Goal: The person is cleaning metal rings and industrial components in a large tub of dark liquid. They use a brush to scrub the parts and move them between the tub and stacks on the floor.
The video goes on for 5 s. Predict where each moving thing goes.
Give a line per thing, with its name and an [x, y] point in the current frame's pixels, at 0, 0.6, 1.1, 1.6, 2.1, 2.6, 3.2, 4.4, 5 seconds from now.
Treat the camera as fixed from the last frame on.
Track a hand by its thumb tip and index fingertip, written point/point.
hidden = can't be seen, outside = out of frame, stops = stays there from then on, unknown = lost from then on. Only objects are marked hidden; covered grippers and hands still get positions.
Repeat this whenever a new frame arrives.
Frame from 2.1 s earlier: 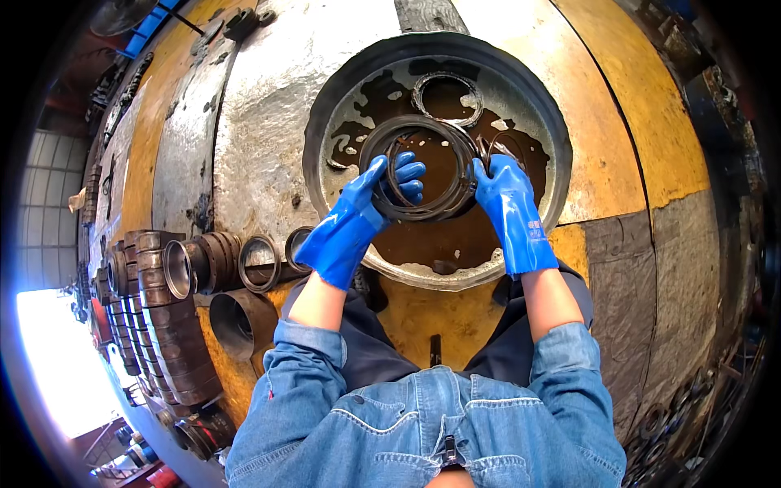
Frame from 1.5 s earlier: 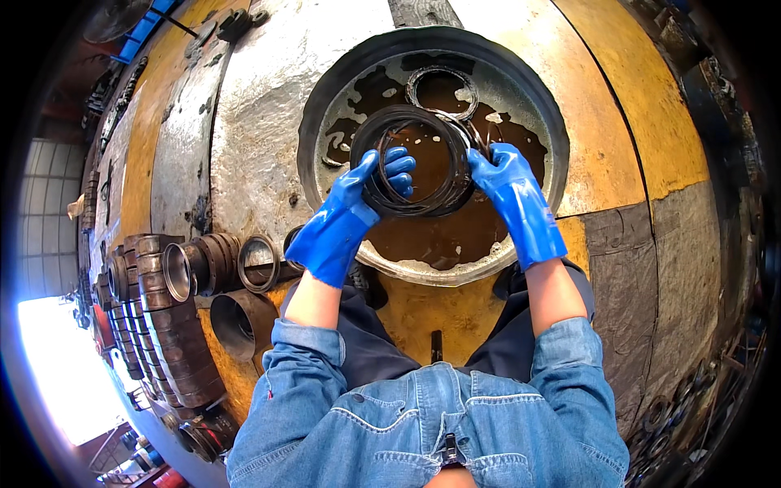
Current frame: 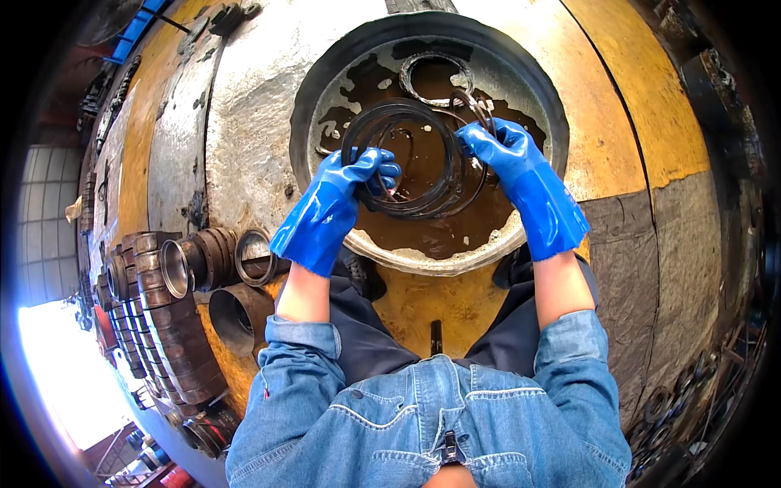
bundle of black rings: [400, 159] [379, 148] [272, 138] [246, 370] [251, 356] hidden hidden hidden hidden
bundle of thin metal rings: [461, 146] [494, 129] [501, 133] [497, 171] [500, 173] [495, 182] [446, 176] [252, 250] [262, 230]
left hand: [375, 153]/[387, 153] [342, 137]/[361, 134] [223, 135]/[249, 125] [223, 359]/[228, 354] [231, 353]/[237, 345] [235, 338]/[233, 338] [295, 182]/[281, 150] [225, 222]/[244, 222] [275, 234]/[278, 233]
right hand: [467, 132]/[463, 139] [516, 107]/[499, 109] [512, 108]/[494, 111] [502, 146]/[485, 150] [514, 149]/[498, 155] [515, 160]/[500, 169] [483, 144]/[474, 172] [441, 242]/[441, 223] [446, 247]/[444, 231]

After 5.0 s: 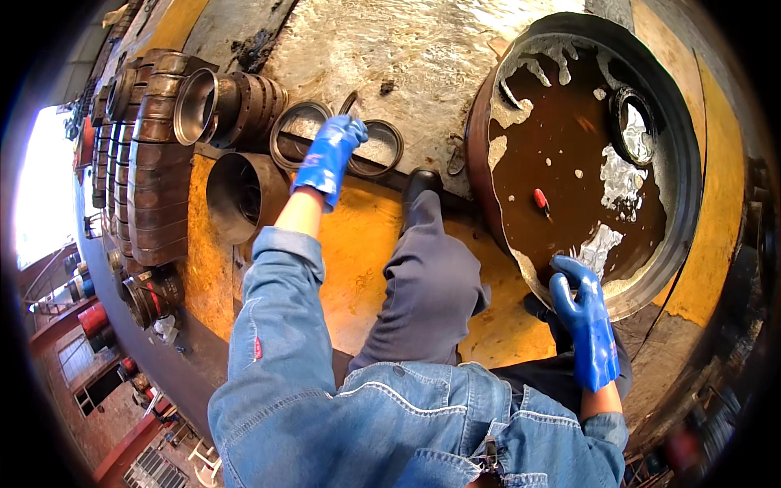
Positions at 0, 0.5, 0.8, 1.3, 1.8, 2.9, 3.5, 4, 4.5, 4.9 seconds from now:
bundle of thin metal rings: [348, 112] [373, 140] stops
left hand: [362, 127]/[366, 128] [394, 165]/[386, 165] [383, 172]/[382, 171] [390, 176]/[384, 174] outside/[465, 19] [526, 54]/[552, 60] [550, 62]/[573, 71] [558, 63]/[579, 71] stops
right hand: [560, 278]/[562, 261] [564, 287]/[567, 268] [564, 286]/[566, 267] [558, 281]/[563, 264] [555, 261]/[557, 246] [607, 119]/[616, 129] [619, 120]/[620, 124] [628, 116]/[626, 117] [608, 120]/[617, 122] [619, 119]/[622, 122]

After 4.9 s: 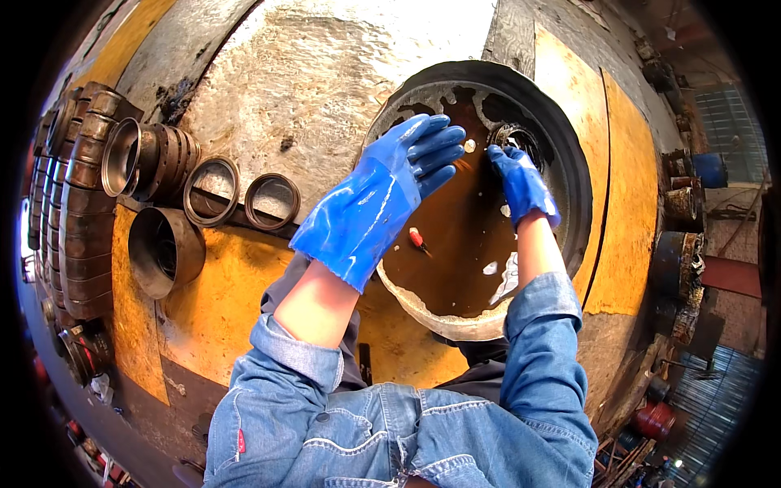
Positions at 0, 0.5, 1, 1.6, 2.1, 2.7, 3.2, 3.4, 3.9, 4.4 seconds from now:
stack of metal rings: [514, 149] [514, 151] [546, 170] [492, 263] [427, 228] [438, 245] [442, 246] [430, 219] [441, 228] [437, 227]
left hand: [420, 116]/[445, 119] [419, 117]/[444, 119] [411, 114]/[439, 118] [403, 103]/[429, 104] [382, 98]/[410, 98] [384, 98]/[415, 99] [410, 102]/[436, 109] [407, 105]/[433, 111] [409, 106]/[434, 111] [416, 110]/[441, 114]
right hand: [495, 149]/[502, 151] [501, 147]/[501, 149] [557, 156]/[544, 154] [512, 257]/[506, 253] [445, 252]/[438, 248] [445, 265]/[444, 260] [444, 262]/[450, 258] [435, 232]/[449, 222] [438, 243]/[441, 242] [437, 240]/[438, 235]

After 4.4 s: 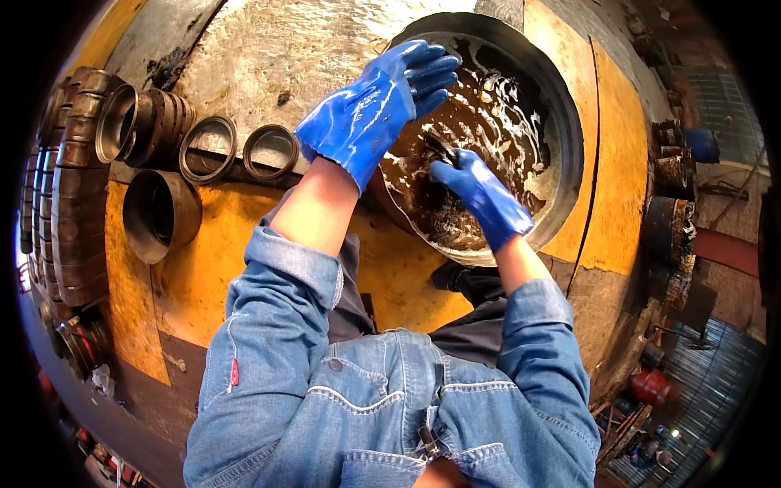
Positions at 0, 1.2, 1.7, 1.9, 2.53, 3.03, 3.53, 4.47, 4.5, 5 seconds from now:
stack of metal rings: [439, 156] [458, 178] [454, 171] [443, 150] [461, 158] [453, 155] [451, 158] [441, 153] [450, 156] [462, 163]
left hand: [420, 45]/[441, 51] [431, 34]/[456, 48] [433, 50]/[453, 61] [443, 50]/[461, 62] [428, 51]/[450, 61] [437, 55]/[459, 66] [437, 53]/[459, 63] [433, 53]/[455, 63] [434, 52]/[457, 62] [440, 54]/[460, 64]
right hand: [439, 169]/[439, 168] [466, 196]/[472, 195] [458, 193]/[465, 191] [440, 154]/[450, 142] [457, 179]/[458, 176] [453, 172]/[454, 170] [459, 172]/[460, 174] [454, 165]/[456, 164] [459, 168]/[461, 168] [464, 182]/[464, 183]

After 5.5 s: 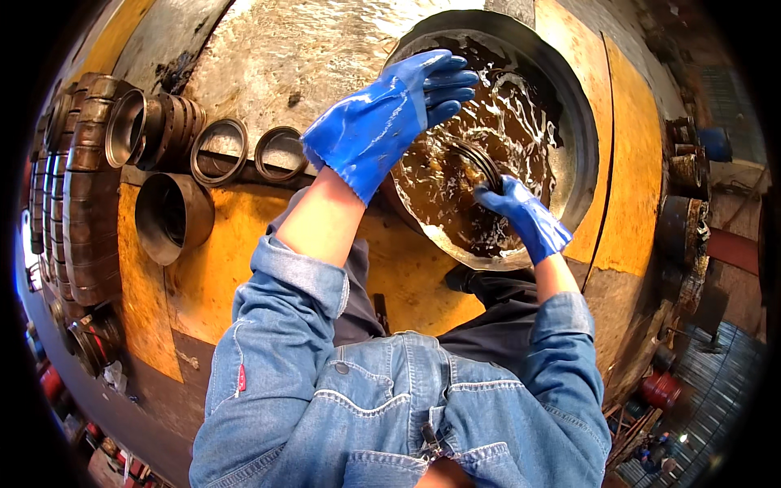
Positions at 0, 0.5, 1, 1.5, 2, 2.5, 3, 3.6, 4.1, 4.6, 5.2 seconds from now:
stack of metal rings: [473, 171] [458, 164] [463, 166] [451, 195] [489, 139] [443, 57] [455, 94] [448, 87] [453, 181] [445, 171] [420, 174]
red-tipped brush: hidden hidden hidden [459, 164] [459, 164] [459, 164] [459, 164] [496, 185] [644, 271] [654, 248] [605, 217]
left hand: [435, 53]/[459, 63] [437, 54]/[459, 65] [453, 86]/[458, 101] [449, 181]/[465, 169] [508, 133]/[510, 138] [468, 85]/[460, 84] [465, 90]/[459, 87] [457, 103]/[451, 100] [462, 172]/[461, 175] [443, 182]/[452, 170] [427, 117]/[444, 154]
right hand: [476, 189]/[479, 187] [467, 188]/[473, 192] [468, 190]/[466, 192] [448, 213]/[450, 208] [499, 214]/[491, 206] [397, 176]/[407, 156] [413, 193]/[417, 166] [418, 178]/[425, 167] [551, 185]/[533, 177] [506, 168]/[494, 189] [473, 154]/[466, 152]

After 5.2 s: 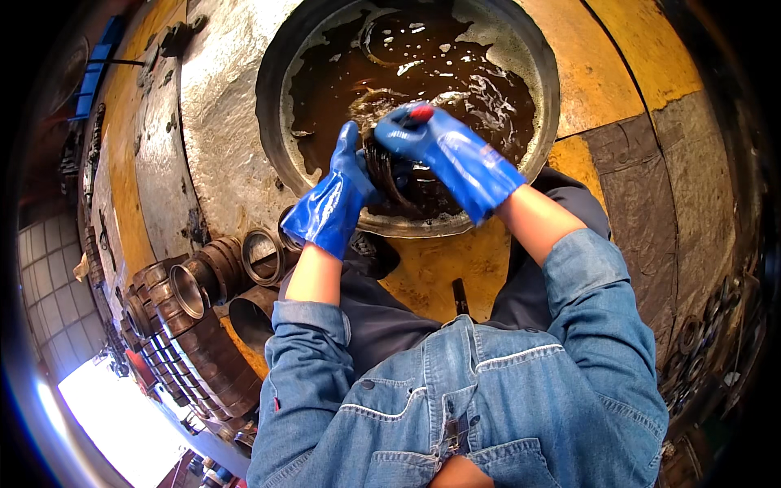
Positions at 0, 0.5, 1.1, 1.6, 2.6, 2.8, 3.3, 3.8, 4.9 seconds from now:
stack of metal rings: [386, 171] [381, 165] [378, 171] [383, 153] [386, 159] [377, 163] [402, 156] [387, 149] [395, 152]
red-tipped brush: [410, 124] [429, 200] [412, 149] [481, 162] [451, 102] [428, 109] [493, 111] [493, 96] [506, 101]
left hand: [347, 126]/[392, 137] [344, 128]/[387, 135] [352, 123]/[387, 134] [385, 142]/[394, 144] [385, 175]/[392, 153] [386, 169]/[393, 144] [410, 160]/[414, 162] [394, 159]/[396, 148] [401, 161]/[400, 156]
right hand: [383, 131]/[387, 130] [419, 213]/[416, 205] [382, 158]/[380, 152] [440, 180]/[445, 178] [396, 117]/[395, 134] [393, 118]/[397, 134] [432, 124]/[447, 129] [433, 102]/[430, 106] [436, 112]/[438, 113]

